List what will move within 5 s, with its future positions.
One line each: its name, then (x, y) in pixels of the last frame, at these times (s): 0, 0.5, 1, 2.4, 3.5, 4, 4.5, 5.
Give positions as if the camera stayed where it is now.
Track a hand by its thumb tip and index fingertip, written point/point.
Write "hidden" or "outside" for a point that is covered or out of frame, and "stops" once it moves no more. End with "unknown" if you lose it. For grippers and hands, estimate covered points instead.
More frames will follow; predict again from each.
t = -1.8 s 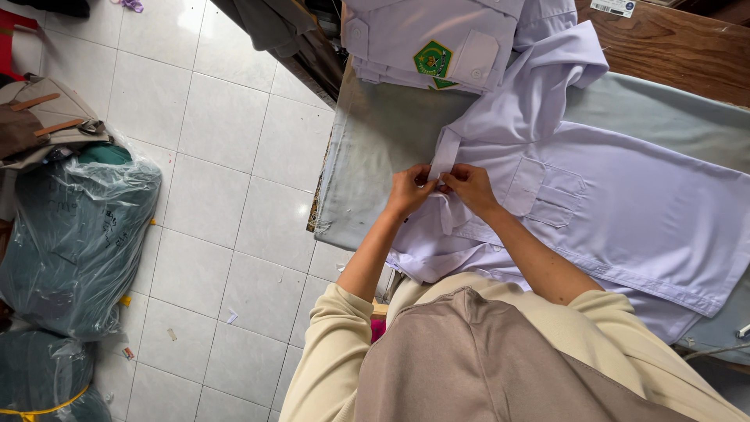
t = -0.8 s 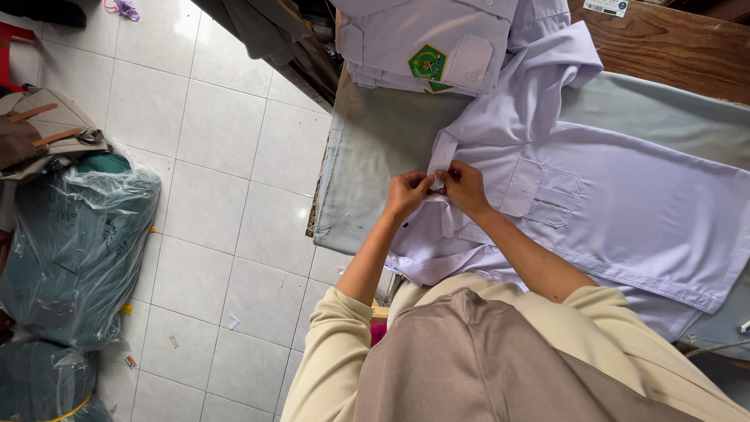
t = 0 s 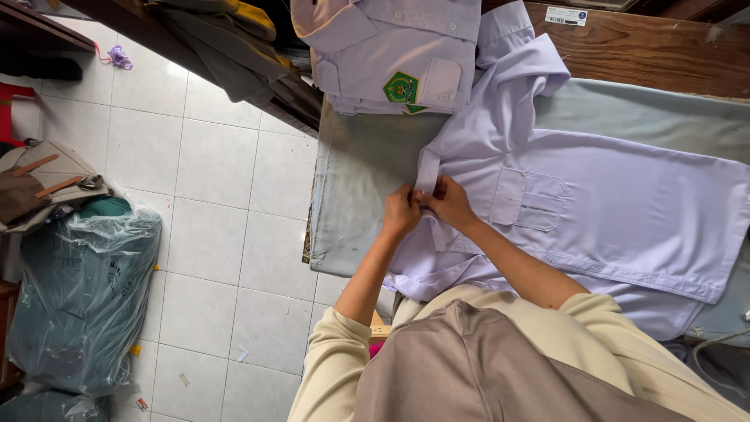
lavender button-up shirt: (567, 225) (565, 221) (572, 217) (564, 233) (595, 241) (572, 228) (566, 224) (567, 223)
left hand: (418, 193)/(415, 197) (415, 192)/(413, 187) (424, 211)/(425, 178) (442, 240)/(452, 222) (655, 278)/(659, 274) (615, 287)/(609, 278) (631, 279)/(624, 274) (633, 278)/(626, 277)
right hand: (419, 192)/(429, 189) (426, 195)/(429, 184) (575, 39)/(578, 53) (737, 290)/(741, 295) outside (641, 288)/(652, 280) (640, 276)/(643, 274) (640, 277)/(642, 275)

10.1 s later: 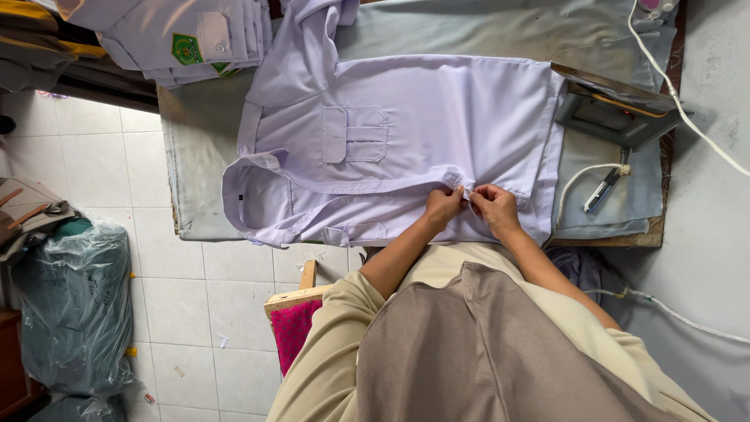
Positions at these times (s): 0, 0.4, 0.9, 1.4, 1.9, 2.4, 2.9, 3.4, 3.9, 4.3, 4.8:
left hand: (464, 187)/(461, 195) (458, 189)/(460, 202) (464, 189)/(464, 200) (466, 197)/(461, 199) (462, 194)/(456, 201) (427, 204)/(424, 196) (432, 204)/(432, 197) (426, 202)/(425, 195) stops
right hand: (469, 194)/(471, 194) (466, 192)/(469, 195) (472, 188)/(471, 190) (468, 189)/(468, 195) (463, 189)/(462, 186) (514, 195)/(532, 200) (542, 188)/(543, 182) (428, 189)/(429, 186) (439, 187)/(437, 185) (438, 189)/(435, 188) (433, 194)/(434, 191)

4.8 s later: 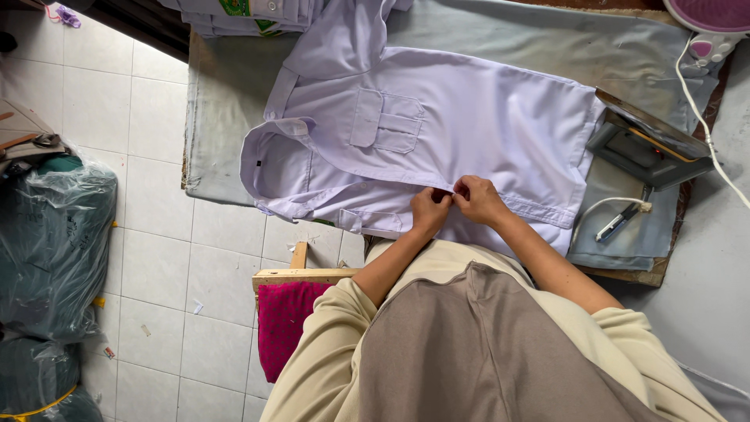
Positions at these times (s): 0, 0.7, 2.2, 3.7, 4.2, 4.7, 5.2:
small black thread snips: (616, 223) (616, 223) (616, 223) (616, 223) (627, 215) (550, 205) (466, 194)
right hand: (455, 195)/(457, 192) (456, 193)/(456, 191) (457, 194)/(456, 192) (464, 198)/(465, 192) (614, 215)/(636, 218) (541, 207)/(526, 203) (461, 192)/(461, 209)

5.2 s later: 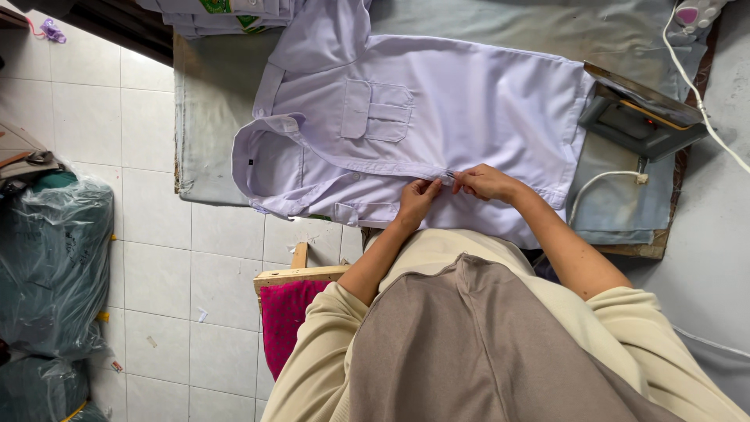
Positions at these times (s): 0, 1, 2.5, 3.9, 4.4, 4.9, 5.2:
small black thread snips: (459, 177) (458, 173) (448, 181) (455, 177) (443, 188) (452, 186) (450, 187)
right hand: (454, 176)/(455, 193) (448, 177)/(451, 188) (443, 182)/(444, 173) (445, 180)/(446, 177) (436, 184)/(437, 183) stops

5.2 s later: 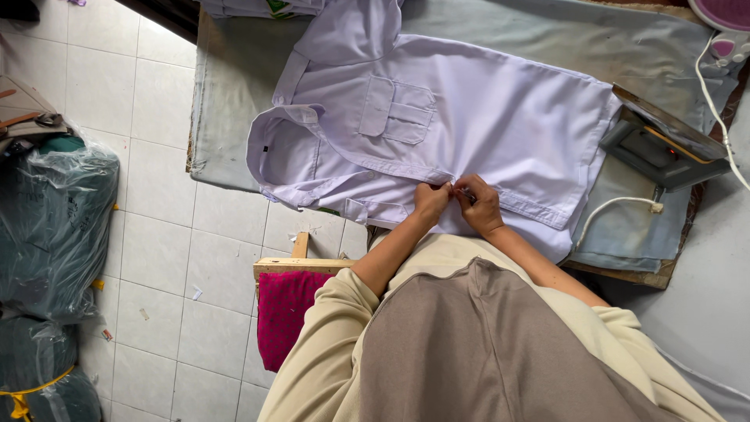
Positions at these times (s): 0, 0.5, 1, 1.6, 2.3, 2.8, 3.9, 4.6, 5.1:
small black thread snips: (469, 196) (474, 178) (478, 191) (459, 178) (437, 164) (429, 158) (418, 170) (417, 171) (426, 169)
left hand: (453, 181)/(445, 187) (448, 183)/(438, 191) (438, 188)/(423, 187) (414, 181)/(410, 180) (422, 174)/(420, 171) (421, 176)/(421, 176) (412, 181)/(409, 179) stops
right hand: (454, 190)/(454, 189) (451, 183)/(458, 178) (469, 193)/(482, 176) (556, 212)/(579, 219) (429, 167)/(429, 159) (427, 168)/(425, 167) (416, 173)/(419, 171) (420, 177)/(418, 172) (417, 182)/(417, 177)

